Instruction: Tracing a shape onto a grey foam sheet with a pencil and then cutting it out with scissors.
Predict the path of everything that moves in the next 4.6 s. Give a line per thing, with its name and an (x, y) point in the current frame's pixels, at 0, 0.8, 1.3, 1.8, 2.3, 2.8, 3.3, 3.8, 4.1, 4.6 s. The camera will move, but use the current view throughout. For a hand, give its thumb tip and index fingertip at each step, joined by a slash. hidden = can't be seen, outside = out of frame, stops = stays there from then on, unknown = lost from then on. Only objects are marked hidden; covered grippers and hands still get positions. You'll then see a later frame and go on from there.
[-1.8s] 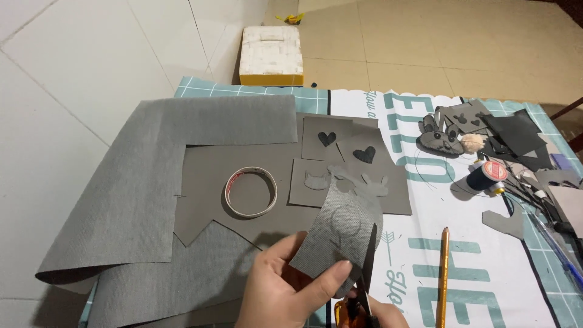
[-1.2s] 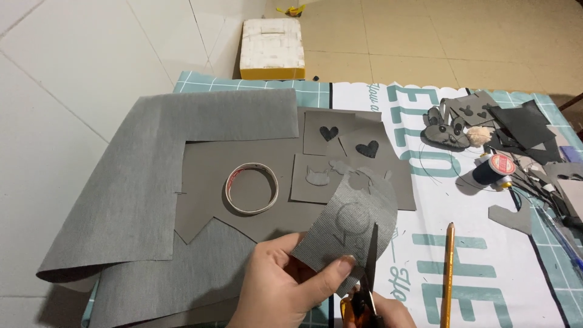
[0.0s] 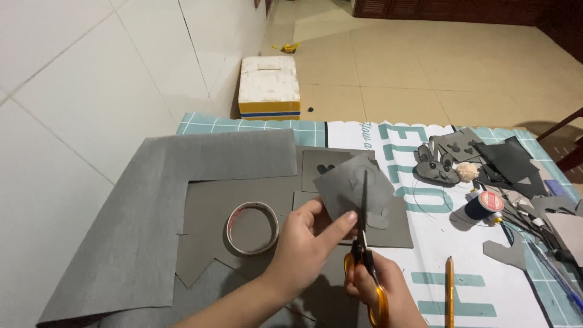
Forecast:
orange-handled scissors: (362, 242) (349, 237) (350, 247) (351, 248) (347, 245) (344, 249) (348, 249) (340, 253) (336, 253) (342, 251)
grey sheet piece with traced outlines: (355, 191) (336, 184) (340, 192) (339, 194) (335, 196) (341, 200) (344, 201) (351, 215) (340, 201) (349, 209)
left hand: (352, 218)/(354, 219) (333, 209)/(334, 217) (337, 219)/(338, 226) (340, 221)/(338, 228) (333, 217)/(338, 214) (326, 212)/(314, 225) (331, 215)/(311, 230) (325, 206)/(318, 213) (320, 199)/(314, 205) (323, 201)/(320, 210)
right hand: (352, 262)/(350, 277) (343, 256)/(340, 272) (338, 264)/(332, 278) (344, 266)/(337, 283) (343, 268)/(338, 287) (342, 274)/(339, 291) (345, 268)/(337, 288) (341, 276)/(338, 296) (336, 276)/(336, 298) (342, 274)/(335, 290)

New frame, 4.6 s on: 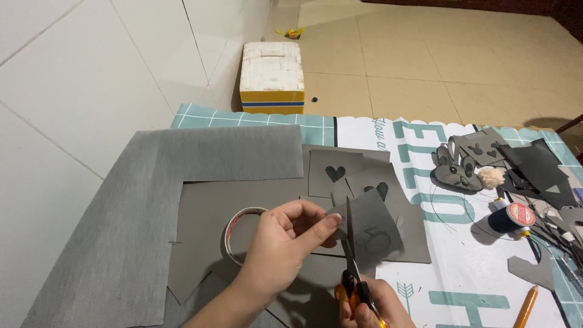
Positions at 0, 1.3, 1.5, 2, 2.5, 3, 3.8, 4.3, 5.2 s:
orange-handled scissors: (352, 267) (358, 260) (360, 258) (359, 256) (370, 287) (472, 250) (469, 271) (378, 295) (371, 289)
grey sheet piece with traced outlines: (366, 228) (359, 206) (357, 203) (356, 198) (349, 199) (365, 222) (367, 235) (346, 226) (372, 237)
left hand: (336, 218)/(331, 226) (347, 230)/(343, 241) (350, 231)/(343, 244) (350, 229)/(347, 242) (337, 219)/(333, 227) (370, 252)/(365, 255) (363, 246)/(362, 253) (359, 236)/(357, 225) (366, 255)/(361, 210)
right hand: (353, 296)/(342, 308) (354, 286)/(343, 298) (357, 284)/(346, 298) (355, 283)/(348, 298) (335, 304)/(351, 312) (383, 245)/(402, 248) (375, 268)/(399, 266) (356, 327)/(361, 306) outside/(362, 314)

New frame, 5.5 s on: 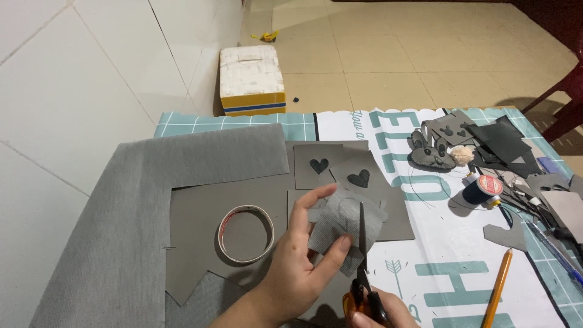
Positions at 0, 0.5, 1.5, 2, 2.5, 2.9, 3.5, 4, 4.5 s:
orange-handled scissors: (363, 272) (385, 268) (449, 259) (437, 243) (438, 243) (444, 244) (371, 284) (359, 270) (360, 267)
grey sheet piece with traced outlines: (348, 224) (335, 217) (351, 233) (319, 204) (340, 220) stops
left hand: (346, 239)/(335, 191) (333, 229)/(317, 185) (352, 243)/(344, 217) (333, 218)/(331, 217) (357, 255)/(364, 249) (358, 259)/(358, 261) (355, 245)/(354, 249) stops

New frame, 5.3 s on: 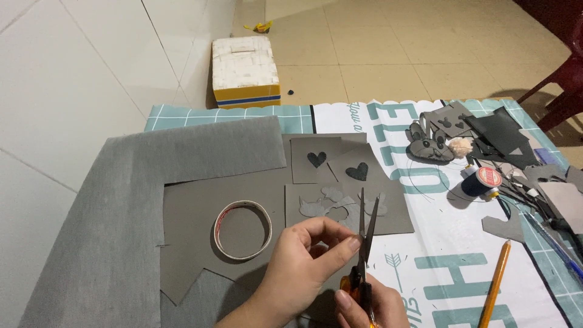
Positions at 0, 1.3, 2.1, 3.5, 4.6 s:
orange-handled scissors: (361, 263) (359, 263) (358, 264) (359, 268) (430, 230)
left hand: (357, 241)/(356, 243) (353, 240)/(355, 237) (351, 237)/(350, 238) (351, 236)/(352, 237) (362, 248)/(362, 253)
right hand: (334, 289)/(347, 306) (333, 290)/(346, 304) (337, 291)/(349, 307) (338, 292)/(347, 310) (372, 246)/(370, 258)

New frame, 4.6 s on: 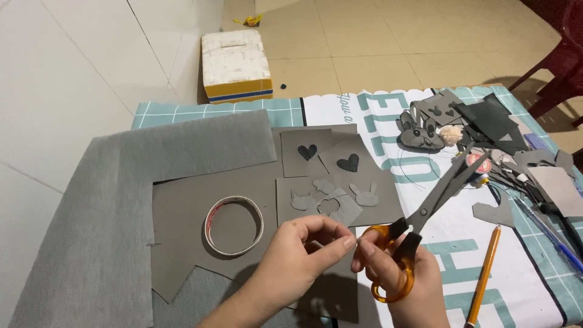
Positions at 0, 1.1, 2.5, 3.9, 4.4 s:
orange-handled scissors: (419, 219) (416, 217) (416, 222) (364, 248) (352, 252)
tiny grey cutout: (357, 240) (359, 236) (358, 232) (354, 233) (345, 228)
left hand: (351, 239)/(352, 244) (355, 236)/(365, 234) (351, 242)/(361, 227) (350, 233)/(348, 235) (341, 231)/(340, 233)
right hand: (362, 237)/(360, 249) (364, 240)/(357, 243) (360, 240)/(359, 237) (342, 281)/(349, 270) (334, 289)/(351, 295)

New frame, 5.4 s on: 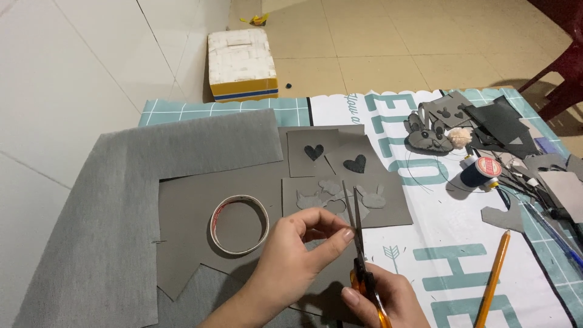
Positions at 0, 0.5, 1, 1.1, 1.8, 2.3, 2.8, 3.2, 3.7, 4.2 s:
orange-handled scissors: (359, 255) (361, 256) (362, 258) (362, 258) (361, 262) (363, 261) (361, 284) (373, 298) stops
tiny grey cutout: (353, 231) (352, 229) (353, 229) (353, 230) (351, 235) (354, 233) (379, 263) (383, 273) (382, 270) (385, 267)
left hand: (351, 234)/(347, 235) (350, 232)/(348, 233) (349, 231)/(349, 232) (350, 233)/(349, 233) (349, 236)/(347, 240) (352, 236)/(347, 240) (377, 263)/(369, 255) (384, 282)/(378, 270) (377, 278)/(377, 267) (386, 274)/(387, 255)
right hand: (343, 288)/(363, 299) (345, 289)/(365, 301) (345, 291)/(362, 303) (344, 291)/(362, 303) (347, 295)/(367, 307) (349, 288)/(367, 304) (376, 305)/(380, 271) (388, 278)/(376, 275) (386, 275)/(382, 272) (390, 272)/(384, 275)

